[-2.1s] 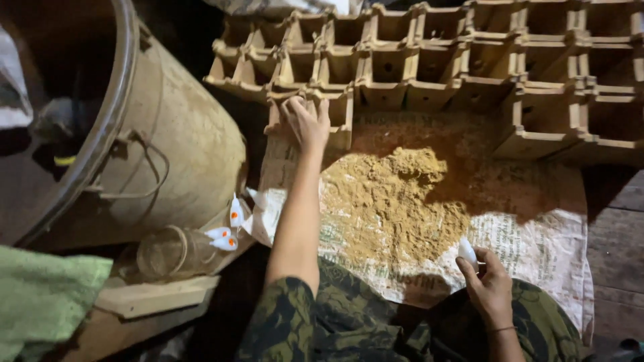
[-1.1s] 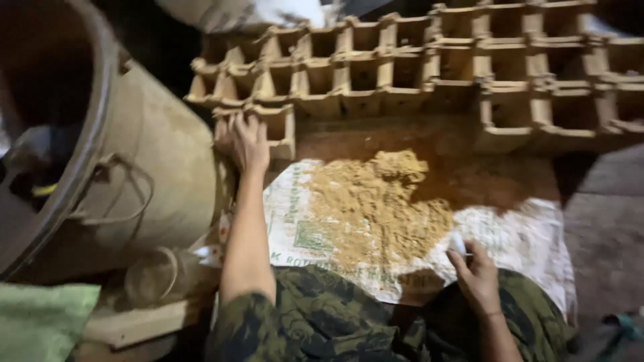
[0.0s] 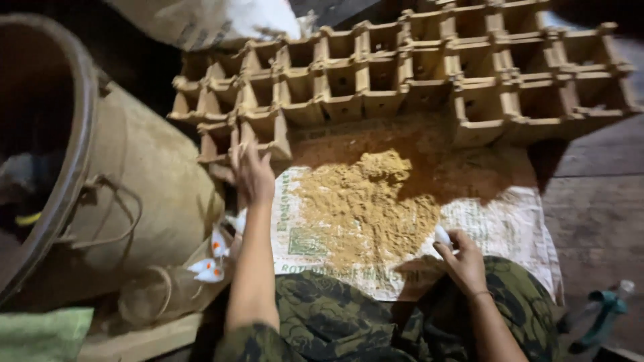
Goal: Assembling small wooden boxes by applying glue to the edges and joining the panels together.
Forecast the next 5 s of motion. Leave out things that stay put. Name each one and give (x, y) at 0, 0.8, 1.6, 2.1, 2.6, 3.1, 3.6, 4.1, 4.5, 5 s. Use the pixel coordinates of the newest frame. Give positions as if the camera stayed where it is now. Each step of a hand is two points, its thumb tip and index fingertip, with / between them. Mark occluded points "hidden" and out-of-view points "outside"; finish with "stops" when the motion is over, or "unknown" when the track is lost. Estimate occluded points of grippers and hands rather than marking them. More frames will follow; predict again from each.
small white glue bottle: (442, 237) (445, 224) (443, 234) stops
grooved wooden box: hidden hidden hidden (398, 19) (367, 74) (321, 153) (315, 144) (306, 142) (294, 153) (305, 162)
left hand: (264, 150)/(229, 148) (279, 215)/(269, 208) (271, 203)/(256, 199) (275, 200)/(262, 204) (279, 203)/(264, 196) (274, 198)/(260, 189) (285, 211)/(263, 203) (282, 199)/(263, 197) (316, 177)/(294, 160) (316, 185)/(301, 181)
right hand: (437, 244)/(444, 237) (451, 232)/(463, 212) (415, 4)/outside (400, 8)/(405, 0) (397, 40)/(398, 28) (322, 173)/(317, 164) (305, 165)/(303, 158) (355, 235)/(355, 229) (373, 259)/(373, 256) (394, 250)/(396, 242)

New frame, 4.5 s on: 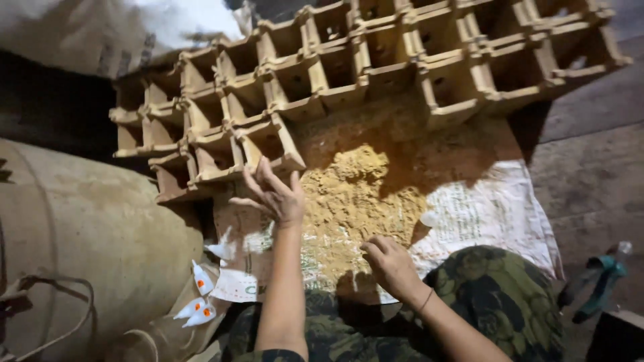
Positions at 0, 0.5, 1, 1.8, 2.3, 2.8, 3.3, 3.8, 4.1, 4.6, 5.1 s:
grooved wooden box: (269, 147) (281, 157) (312, 248) (344, 242) (352, 247) (353, 242) (349, 247) stops
left hand: (295, 172)/(267, 160) (294, 184)/(276, 183) (296, 260)/(296, 259) (324, 268)/(321, 260) (331, 262)/(334, 259) (330, 263)/(333, 258) (351, 273)/(334, 263) (345, 271)/(332, 265) (347, 273)/(333, 265) (345, 272)/(329, 264) (342, 271)/(328, 262)
right hand: (365, 253)/(365, 249) (387, 238)/(388, 230) (393, 231)/(392, 212) (386, 220)/(389, 225) (391, 239)/(394, 235) (375, 242)/(385, 233) (375, 235)/(385, 228) (377, 242)/(384, 229) (372, 245)/(384, 232) (369, 260)/(384, 233) (371, 254)/(380, 233)

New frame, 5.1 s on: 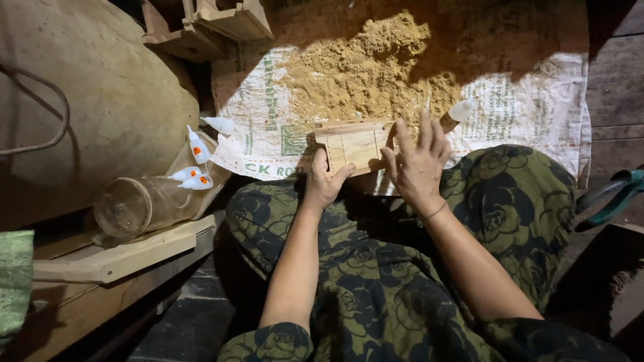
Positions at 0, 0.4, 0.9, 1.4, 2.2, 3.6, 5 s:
left hand: (347, 168)/(331, 160) (348, 166)/(331, 157) (350, 167)/(326, 154) (356, 164)/(338, 153) (355, 163)/(336, 159) (361, 171)/(339, 156) (343, 173)/(330, 162)
right hand: (382, 148)/(395, 125) (372, 152)/(380, 131) (373, 152)/(380, 132) (368, 153)/(369, 136) (378, 137)/(376, 130) (358, 142)/(362, 130) (351, 138)/(352, 127)

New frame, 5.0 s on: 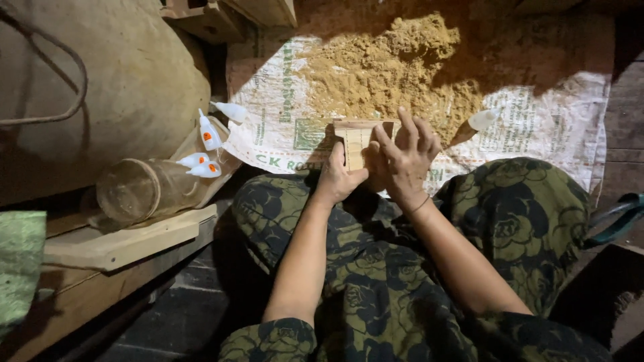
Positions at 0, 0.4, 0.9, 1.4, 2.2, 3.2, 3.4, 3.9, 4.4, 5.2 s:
left hand: (360, 172)/(348, 159) (366, 172)/(354, 159) (362, 173)/(352, 159) (359, 171)/(350, 158) (380, 168)/(358, 143) (360, 168)/(354, 142) (357, 167)/(355, 151) (376, 169)/(359, 143) (374, 169)/(345, 138) (358, 163)/(357, 134)
right hand: (373, 137)/(376, 126) (384, 137)/(390, 126) (370, 142)/(377, 124) (363, 148)/(369, 131) (422, 88)/(423, 88) (359, 140)/(361, 129) (357, 140)/(365, 120) (419, 85)/(422, 82) (426, 89)/(431, 92) (340, 143)/(342, 119)

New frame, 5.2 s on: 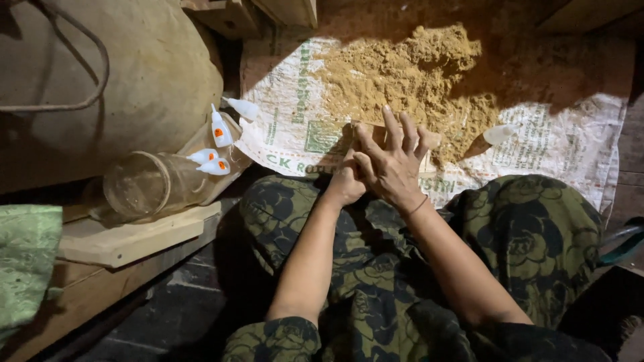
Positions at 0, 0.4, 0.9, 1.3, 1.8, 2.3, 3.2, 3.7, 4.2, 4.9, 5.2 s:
left hand: (371, 173)/(371, 143) (366, 178)/(371, 143) (372, 176)/(374, 145) (373, 177)/(371, 156) (375, 171)/(370, 140) (378, 168)/(376, 144) (372, 171)/(373, 148) (376, 180)/(364, 158) (361, 182)/(358, 158) (377, 181)/(366, 155) (376, 181)/(352, 154)
right hand: (356, 153)/(360, 129) (363, 156)/(372, 131) (353, 157)/(359, 129) (367, 157)/(372, 134) (360, 157)/(360, 138) (362, 158)/(360, 137) (358, 152)/(358, 130) (394, 159)/(393, 142) (381, 158)/(381, 140) (449, 139)/(453, 122) (448, 137)/(452, 126)

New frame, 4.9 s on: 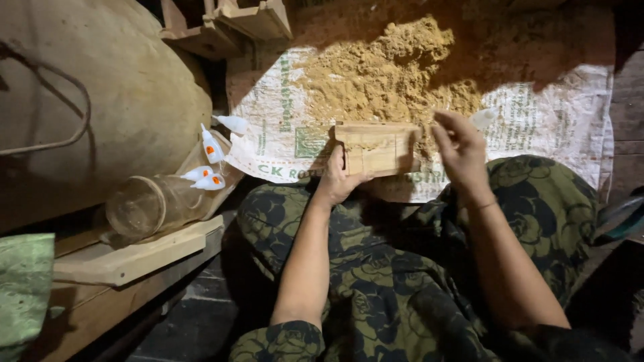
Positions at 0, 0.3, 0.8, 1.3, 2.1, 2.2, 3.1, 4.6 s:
left hand: (366, 179)/(353, 154) (365, 179)/(341, 155) (371, 177)/(340, 151) (371, 177)/(343, 151) (370, 178)/(340, 152) (367, 177)/(346, 154) (360, 177)/(351, 156) (378, 176)/(358, 156)
right hand: (428, 130)/(429, 113) (428, 128)/(431, 116) (411, 135)/(420, 117) (397, 130)/(420, 109) (422, 140)/(434, 117) (420, 145)/(430, 116) (361, 159)/(364, 140) (475, 121)/(512, 103)

